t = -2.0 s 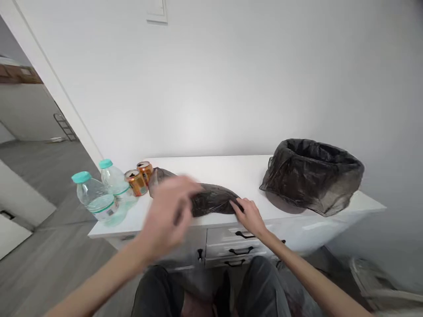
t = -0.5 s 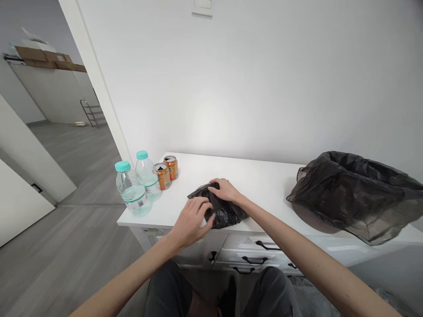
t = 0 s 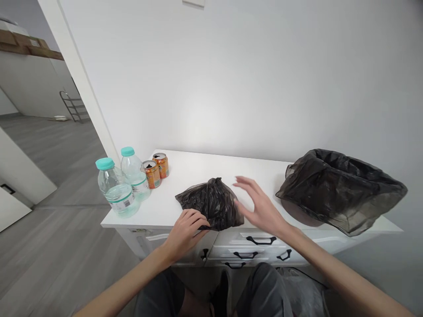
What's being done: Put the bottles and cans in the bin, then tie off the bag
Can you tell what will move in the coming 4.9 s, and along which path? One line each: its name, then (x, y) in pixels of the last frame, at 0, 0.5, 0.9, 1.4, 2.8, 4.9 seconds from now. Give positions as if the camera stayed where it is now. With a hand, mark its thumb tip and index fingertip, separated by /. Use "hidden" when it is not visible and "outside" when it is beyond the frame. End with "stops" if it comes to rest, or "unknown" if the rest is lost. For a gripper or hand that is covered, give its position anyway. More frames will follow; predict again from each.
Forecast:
empty black plastic bag: (211, 203) (208, 212) (213, 211) (202, 202) (181, 176) (270, 169)
left hand: (208, 229)/(210, 226) (200, 244)/(211, 227) (198, 211)/(200, 206) (212, 215)/(214, 207) (186, 202)/(183, 193) (183, 205)/(185, 196)
right hand: (237, 199)/(231, 183) (230, 233)/(212, 218) (220, 205)/(218, 198) (215, 204)/(207, 194) (182, 188)/(180, 180) (278, 197)/(274, 176)

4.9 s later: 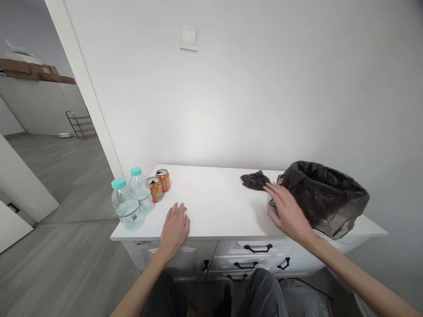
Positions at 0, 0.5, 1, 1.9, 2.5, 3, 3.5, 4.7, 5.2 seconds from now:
brown waste bin: (317, 201) (310, 204) (260, 193) (227, 190) stops
translucent black bin liner: (323, 196) (310, 197) (260, 187) (229, 184) stops
clear bottle with teal cap: (126, 205) (126, 205) (126, 205) (126, 205) (176, 181) (231, 154) (229, 157) (229, 169) (229, 169)
left hand: (185, 217)/(188, 209) (184, 218)/(187, 209) (184, 219)/(187, 210) (125, 188)/(114, 176) unknown
right hand: (269, 207)/(264, 189) (308, 191)/(312, 189) (267, 186)/(268, 181) (275, 191)/(274, 184) (263, 205)/(264, 203) (264, 206)/(264, 203) (264, 204)/(263, 203) (263, 206)/(262, 205) (264, 208)/(262, 206)

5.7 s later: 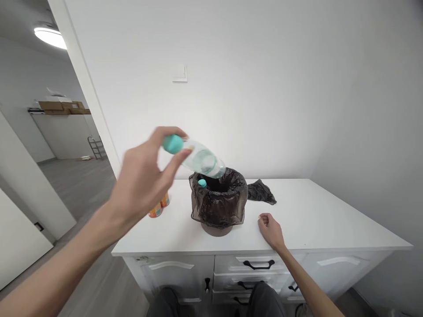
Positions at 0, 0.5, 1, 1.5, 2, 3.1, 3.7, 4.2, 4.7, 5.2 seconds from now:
translucent black bin liner: (219, 198) (219, 198) (219, 198) (219, 198) (219, 198) (219, 198) (219, 198) (219, 198) (225, 202) (228, 200)
clear bottle with teal cap: (176, 199) (226, 186) (221, 194) stops
orange drink can: (155, 210) (155, 210) (155, 210) (151, 208) (170, 168) hidden hidden hidden hidden hidden
orange drink can: (165, 200) (165, 200) (165, 200) (165, 200) hidden (165, 192) (220, 182) (213, 194) stops
right hand: (261, 220)/(260, 217) (261, 218)/(260, 217) (261, 219)/(260, 218) (260, 221)/(260, 219) (261, 221)/(260, 219) (259, 220)/(259, 219) (260, 221)/(259, 219) (257, 219)/(257, 218) (249, 181)/(243, 183) (248, 174)/(247, 176)

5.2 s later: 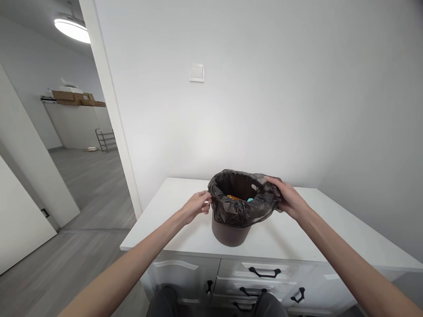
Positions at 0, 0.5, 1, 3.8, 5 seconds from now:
translucent black bin liner: (242, 203) (241, 195) (236, 183) (281, 313) outside
clear bottle with teal cap: (250, 201) hidden hidden outside hidden
left hand: (214, 196)/(208, 199) (200, 188)/(199, 193) (211, 163)/(210, 163) (224, 265)/(203, 216) (207, 241)/(210, 273)
right hand: (264, 178)/(263, 181) (276, 180)/(280, 177) (262, 155)/(269, 155) outside unknown

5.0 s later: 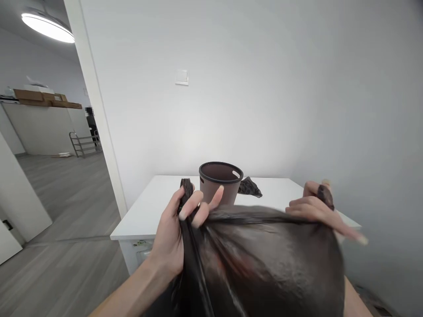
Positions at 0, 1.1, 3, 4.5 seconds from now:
translucent black bin liner: (258, 260) (237, 252) (218, 230) (231, 223)
left hand: (189, 184)/(192, 204) (245, 224)/(232, 234) (222, 241)/(196, 195) (218, 193)/(216, 201)

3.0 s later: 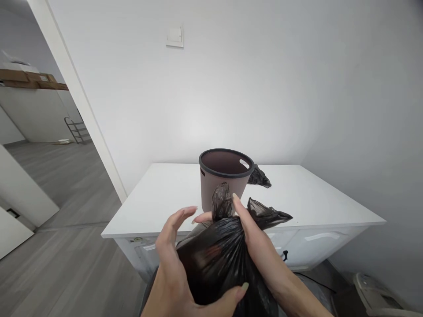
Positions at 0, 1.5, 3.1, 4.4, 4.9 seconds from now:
translucent black bin liner: (225, 255) (248, 259) (244, 222) (228, 234) (233, 225)
left hand: (230, 270)/(190, 206) (224, 199)/(220, 211) (237, 184)/(240, 187) (215, 180)/(211, 199) (212, 181)/(207, 194)
right hand: (232, 205)/(208, 213) (243, 183)/(246, 217) (255, 179)/(242, 167) (254, 195)/(245, 199) (256, 192)/(258, 201)

